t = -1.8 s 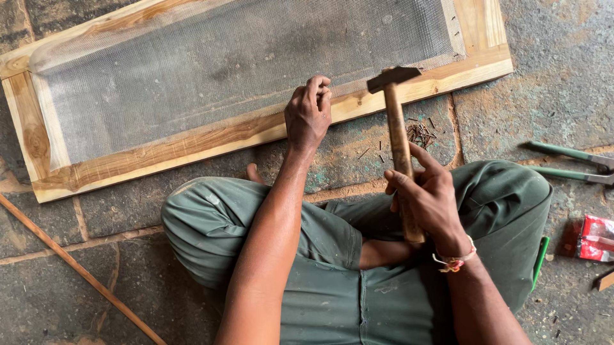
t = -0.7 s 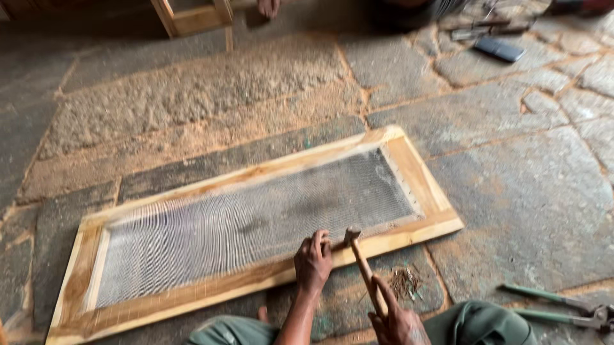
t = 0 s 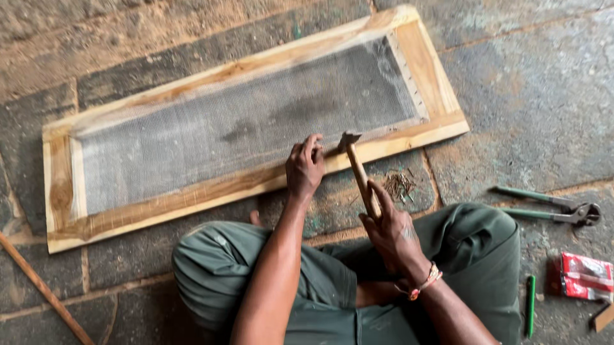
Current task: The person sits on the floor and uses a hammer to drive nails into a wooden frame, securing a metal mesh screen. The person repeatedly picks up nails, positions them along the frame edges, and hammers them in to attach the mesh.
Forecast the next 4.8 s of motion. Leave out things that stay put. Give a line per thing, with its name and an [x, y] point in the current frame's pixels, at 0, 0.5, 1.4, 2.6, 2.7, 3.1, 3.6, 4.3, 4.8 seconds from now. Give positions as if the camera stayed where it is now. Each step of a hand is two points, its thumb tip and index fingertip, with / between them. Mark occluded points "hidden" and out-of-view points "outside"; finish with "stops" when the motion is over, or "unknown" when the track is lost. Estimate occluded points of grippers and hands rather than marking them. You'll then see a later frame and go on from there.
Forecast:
wooden-handled hammer: [366, 188] [365, 186] [353, 169] [359, 172] [352, 186] [356, 178] [347, 184] [340, 190] [355, 179]
left hand: [318, 150]/[318, 138] [318, 149]/[315, 138] [317, 149]/[305, 134] [297, 140]/[277, 131] [296, 139]/[279, 133] [297, 138]/[279, 131] [295, 135]/[278, 130] [291, 130]/[280, 121] [415, 160]/[414, 160]
right hand: [362, 217]/[374, 181] [362, 216]/[373, 181] [355, 207]/[361, 176] [357, 204]/[367, 173] [351, 213]/[356, 181] [354, 201]/[365, 172] [346, 209]/[350, 181] [341, 220]/[347, 187] [354, 205]/[360, 181]

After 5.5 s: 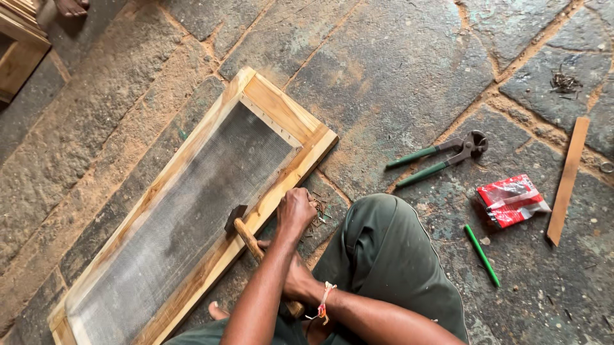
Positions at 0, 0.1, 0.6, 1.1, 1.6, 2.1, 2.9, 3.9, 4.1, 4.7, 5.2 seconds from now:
wooden-handled hammer: [259, 252] [261, 250] [253, 245] [249, 246] [248, 248] [255, 256] [248, 254] [253, 275] [254, 276] [236, 265] [240, 268]
small nail: hidden hidden [305, 196] [299, 199] [301, 197] [243, 223] [213, 244] [236, 245] [234, 244] [227, 241] [225, 241]
left hand: [312, 203]/[309, 203] [311, 201]/[308, 199] [302, 201]/[302, 195] [295, 203]/[298, 196] [300, 199]/[300, 195] [239, 228]/[241, 222] [215, 244]/[211, 246] [234, 247]/[232, 251] [223, 244]/[220, 246] stops
right hand: [264, 267]/[266, 242] [266, 269]/[266, 243] [258, 269]/[266, 263] [253, 273]/[264, 265] [250, 275]/[262, 268] [252, 274]/[252, 238] [257, 283]/[253, 244] [263, 302]/[248, 267] [275, 296]/[248, 268] [258, 291]/[238, 263] [256, 287]/[237, 264]

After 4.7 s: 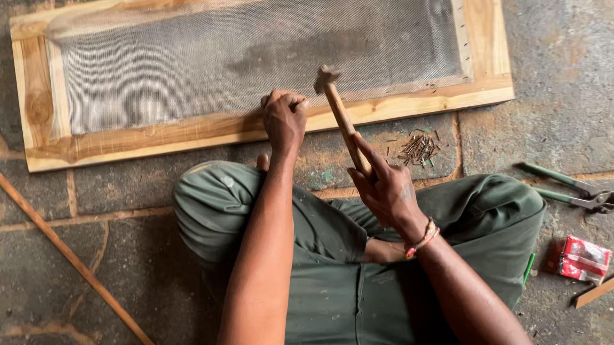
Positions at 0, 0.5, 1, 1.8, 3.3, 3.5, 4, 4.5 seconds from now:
wooden-handled hammer: [351, 136] [338, 145] [328, 145] [280, 123] [292, 140] [293, 143] [287, 140] [384, 239]
left hand: [303, 103]/[301, 104] [304, 104]/[304, 98] [203, 109]/[185, 84] [227, 160]/[205, 135] [233, 154]/[210, 129] [232, 154]/[209, 128] [227, 153]/[209, 128] [230, 159]/[211, 135]
right hand: [352, 174]/[359, 137] [348, 169]/[349, 136] [353, 178]/[357, 139] [341, 166]/[344, 140] [342, 176]/[348, 145] [345, 176]/[342, 147] [344, 172]/[338, 145] [368, 203]/[366, 192]

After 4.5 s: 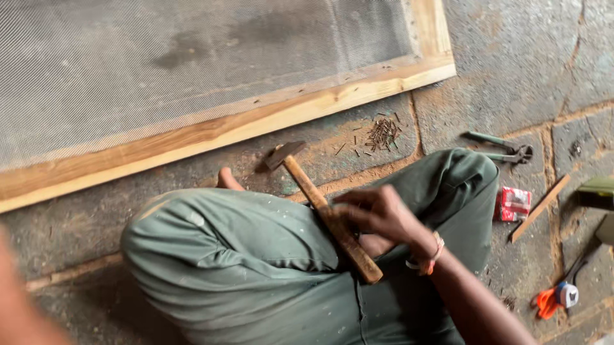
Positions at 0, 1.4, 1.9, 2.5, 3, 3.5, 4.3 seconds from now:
wooden-handled hammer: [323, 206] [323, 206] [323, 206] [332, 217] [367, 170] [342, 149] [335, 143]
small nail: hidden hidden [368, 173] [280, 92] [277, 104] [270, 103] hidden
left hand: [165, 171]/[135, 142] [122, 149]/[102, 120] [367, 176]/[363, 169] [281, 94]/[277, 94] [272, 102]/[270, 105] [263, 102]/[262, 108] [260, 93]/[252, 83]
right hand: [341, 211]/[336, 200] [380, 165]/[378, 159] [368, 178]/[376, 172] [325, 228]/[330, 213] [365, 189]/[359, 174] [342, 170]/[347, 134] [339, 166]/[346, 133]

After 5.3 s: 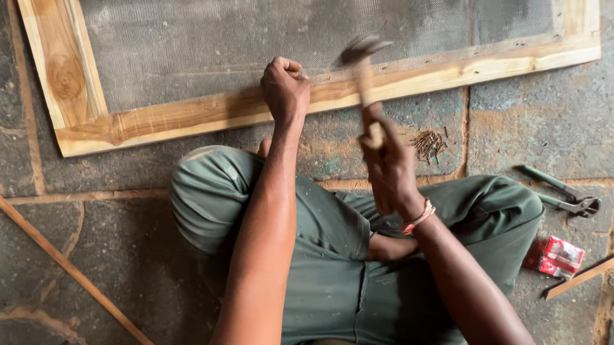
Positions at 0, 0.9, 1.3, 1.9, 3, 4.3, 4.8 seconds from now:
wooden-handled hammer: [371, 120] [363, 127] [363, 127] [361, 127] [354, 195] stops
left hand: [298, 83]/[293, 76] [302, 80]/[296, 71] [302, 82]/[297, 71] [303, 77]/[299, 68] [306, 73]/[297, 69] [309, 69]/[301, 70] [310, 69]/[302, 70]
right hand: [363, 144]/[371, 115] [360, 148]/[370, 116] [364, 147]/[362, 114] [360, 150]/[364, 120] [429, 140]/[424, 140] [440, 136]/[444, 133] [448, 132]/[443, 131]

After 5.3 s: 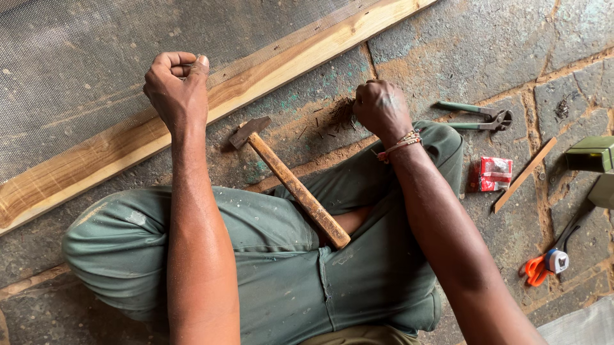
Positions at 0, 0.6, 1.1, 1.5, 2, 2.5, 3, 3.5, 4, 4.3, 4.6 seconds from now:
wooden-handled hammer: [291, 182] [291, 182] [291, 182] [291, 182] [291, 182] [291, 182] [291, 182] [306, 165] [310, 166] [307, 157] [281, 123]
small nail: hidden hidden hidden hidden [333, 108] [322, 102] [181, 23] [191, 65] [199, 79] [192, 74] [193, 76]
left hand: [201, 59]/[194, 62] [200, 60]/[193, 63] [199, 61]/[191, 64] [199, 61]/[190, 63] [321, 108]/[323, 99] [317, 102]/[317, 97] [176, 35]/[173, 17] [184, 69]/[185, 70] [189, 77]/[193, 76] [193, 75]/[187, 63] [191, 76]/[185, 64]
right hand: [364, 96]/[364, 105] [366, 96]/[363, 95] [360, 97]/[354, 97] [360, 95]/[361, 98] [345, 109]/[340, 117] [334, 120]/[331, 123] [314, 162]/[316, 153] [294, 172]/[304, 161] [294, 167]/[297, 156] [292, 162]/[293, 138] [272, 136]/[273, 95]

